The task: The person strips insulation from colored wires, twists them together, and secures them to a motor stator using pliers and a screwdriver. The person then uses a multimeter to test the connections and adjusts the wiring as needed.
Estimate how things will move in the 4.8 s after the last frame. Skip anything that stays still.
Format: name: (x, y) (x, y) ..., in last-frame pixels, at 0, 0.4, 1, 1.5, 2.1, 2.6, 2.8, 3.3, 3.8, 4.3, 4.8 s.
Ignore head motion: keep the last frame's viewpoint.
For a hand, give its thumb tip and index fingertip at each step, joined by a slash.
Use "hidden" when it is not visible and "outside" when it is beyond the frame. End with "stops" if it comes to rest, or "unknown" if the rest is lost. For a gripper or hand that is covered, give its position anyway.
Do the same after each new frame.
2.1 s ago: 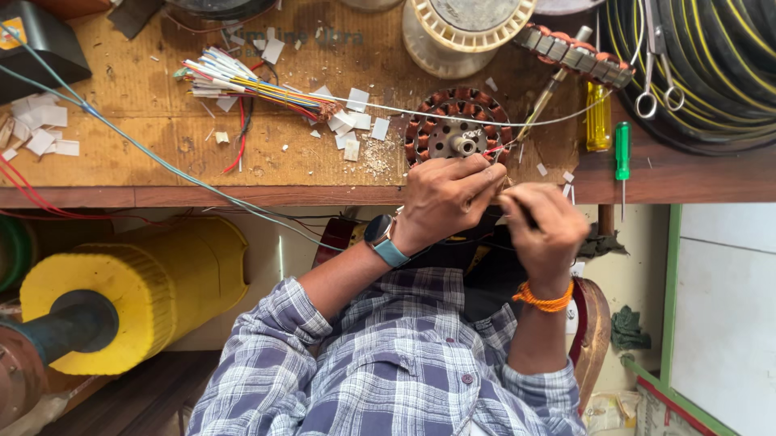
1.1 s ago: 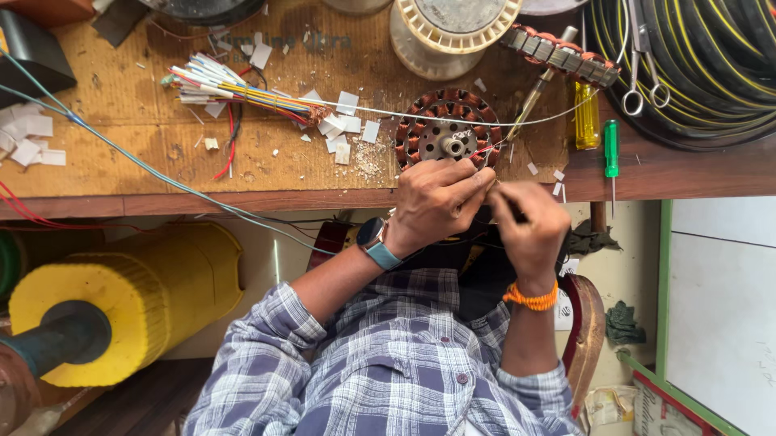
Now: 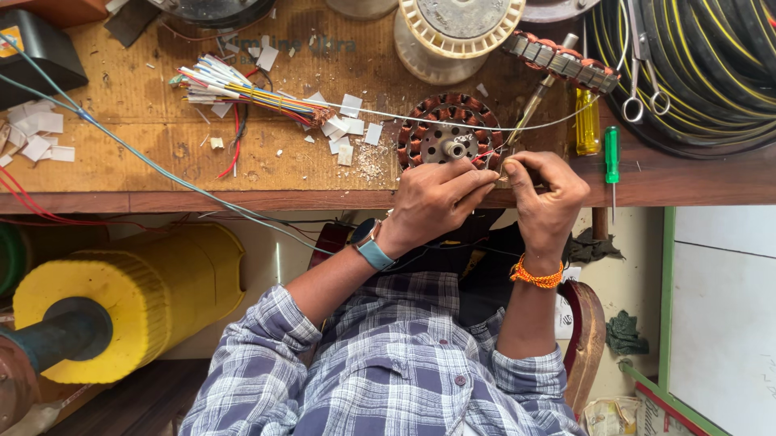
left hand: (490, 187)/(492, 176) (486, 186)/(487, 177) (486, 195)/(482, 189) (484, 192)/(480, 184) (483, 197)/(481, 190) (483, 196)/(479, 188) (483, 199)/(478, 195) (493, 183)/(484, 180) stops
right hand: (506, 161)/(513, 158) (492, 190)/(499, 186) (502, 172)/(508, 166) (490, 183)/(497, 177) (499, 183)/(506, 177) (489, 186)/(494, 182) (503, 179)/(509, 179) (514, 178)/(504, 177) (512, 161)/(499, 164) (506, 170)/(502, 165) (494, 182)/(489, 179)

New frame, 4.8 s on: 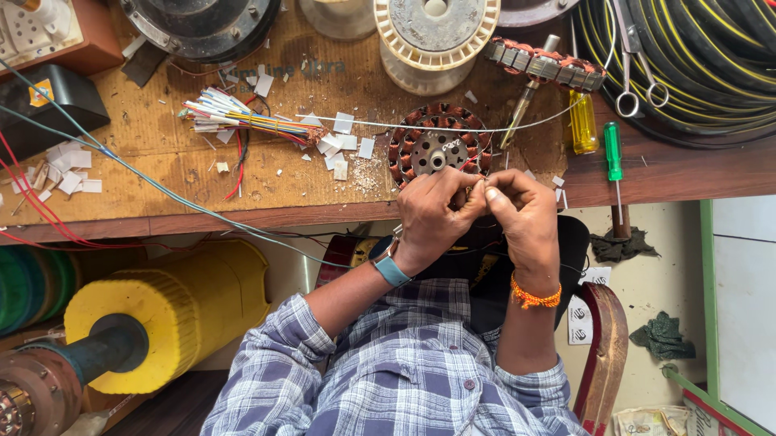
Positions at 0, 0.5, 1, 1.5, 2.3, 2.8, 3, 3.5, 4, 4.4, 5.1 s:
red, yellow and blue lead wire bundle: (480, 179) (481, 183) (477, 183) (473, 191) (470, 192) (470, 192) (474, 192) (472, 196) (477, 191) (474, 190) (480, 193)
left hand: (485, 186)/(472, 184) (483, 186)/(471, 185) (481, 188)/(471, 185) (478, 196)/(478, 179) stops
right hand: (487, 189)/(483, 186) (493, 178)/(502, 176) (495, 183)/(496, 173) (494, 188)/(496, 179) (486, 186)/(495, 181) (484, 188)/(491, 179) (489, 192)/(493, 190) (480, 200)/(495, 184) (492, 189)/(495, 186) (481, 193)/(492, 179) (479, 208)/(495, 178)

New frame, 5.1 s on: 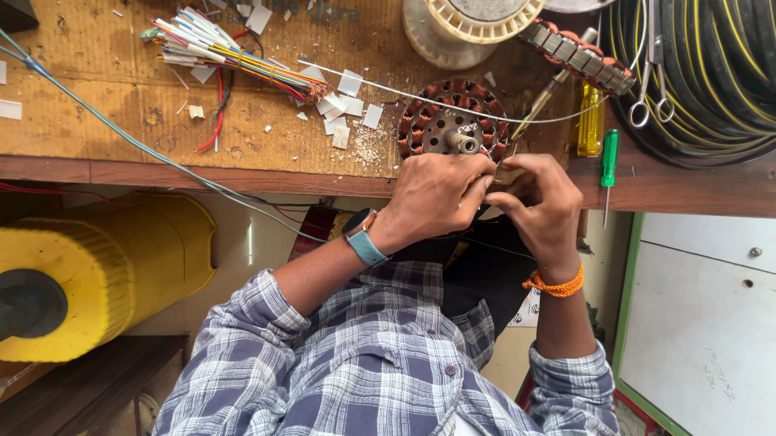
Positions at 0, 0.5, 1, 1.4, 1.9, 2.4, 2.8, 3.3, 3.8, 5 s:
red, yellow and blue lead wire bundle: (493, 178) (490, 176) (488, 176) (485, 175) (451, 185) (445, 183) (425, 186) (412, 184) (408, 180) (434, 186)
left hand: (489, 181)/(487, 172) (486, 180)/(485, 173) (484, 180)/(483, 175) (482, 185)/(492, 167) (403, 240)/(399, 233) (434, 260)/(438, 239) (412, 246)/(425, 236) (398, 190)/(399, 169) (405, 160)/(422, 146) (448, 267)/(484, 254)
right hand: (487, 193)/(511, 164) (496, 178)/(503, 179) (492, 179)/(500, 180) (502, 172)/(507, 181) (448, 218)/(455, 197) (451, 250)/(454, 240) (446, 261)/(451, 255) (441, 268)/(436, 257) (440, 268)/(434, 258) (477, 267)/(477, 266)

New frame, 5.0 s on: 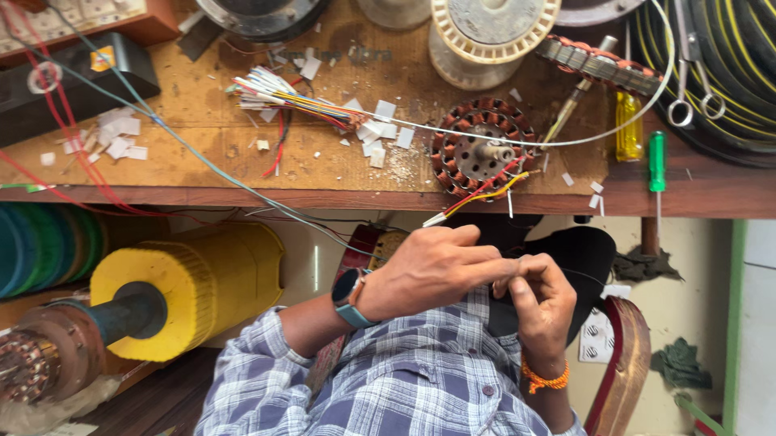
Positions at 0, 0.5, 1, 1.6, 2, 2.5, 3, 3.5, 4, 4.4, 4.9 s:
red, yellow and blue lead wire bundle: (463, 202) (473, 188) (502, 181) (504, 176) (504, 175) (506, 170) (503, 174) (511, 173) (519, 172) stops
left hand: (479, 277)/(512, 263) (444, 206)/(447, 192) (491, 206)/(502, 186) (506, 197)/(513, 181) (501, 199)/(513, 184) (499, 199)/(489, 182) (503, 197)/(498, 189) (502, 199)/(508, 184) (506, 198)/(537, 172) (520, 201)/(534, 187) (524, 196)/(534, 183)
right hand: (513, 280)/(512, 280) (501, 256)/(508, 251) (527, 200)/(534, 185) (530, 210)/(542, 174) (534, 202)/(560, 163) (522, 206)/(533, 189) (516, 190)/(525, 182) (517, 198)/(525, 180) (540, 210)/(546, 201) (546, 202)/(557, 197) (547, 202)/(559, 193)

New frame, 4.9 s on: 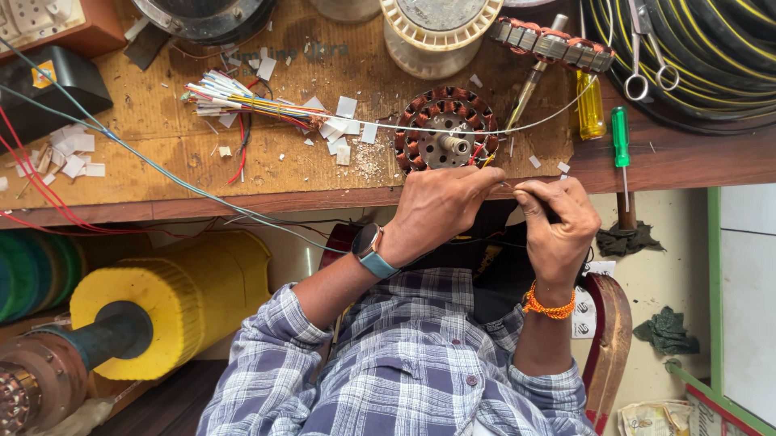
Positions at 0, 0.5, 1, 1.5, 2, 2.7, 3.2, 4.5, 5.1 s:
left hand: (489, 188)/(498, 174) (491, 191)/(499, 177) (488, 192)/(497, 179) (479, 197)/(496, 179) (478, 188)/(491, 169) (481, 188)/(490, 171) (477, 192)/(486, 175) (478, 192)/(488, 177) (483, 188)/(482, 178)
right hand: (513, 191)/(524, 182) (511, 192)/(520, 182) (511, 191)/(519, 183) (511, 174)/(520, 169) (504, 186)/(511, 185) (495, 190)/(503, 184) (500, 190)/(509, 187) (501, 165)/(510, 163) (486, 195)/(493, 191)

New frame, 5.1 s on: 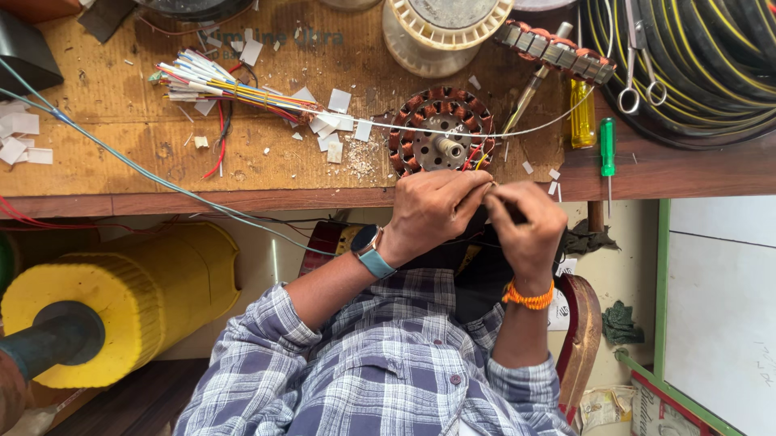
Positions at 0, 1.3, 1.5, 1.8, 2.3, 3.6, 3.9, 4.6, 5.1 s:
left hand: (487, 187)/(487, 177) (498, 190)/(497, 180) (499, 192)/(497, 183) (498, 192)/(498, 183) (495, 189)/(499, 178) (501, 186)/(498, 180) (503, 183)/(498, 179) (497, 181)/(487, 176) (495, 181)/(485, 179)
right hand: (487, 194)/(494, 189) (493, 205)/(492, 198) (508, 198)/(513, 195) (500, 179)/(509, 182) (498, 178)/(508, 182) (509, 174)/(504, 172) (509, 177)/(505, 171) (509, 188)/(512, 167) (513, 187)/(511, 167)

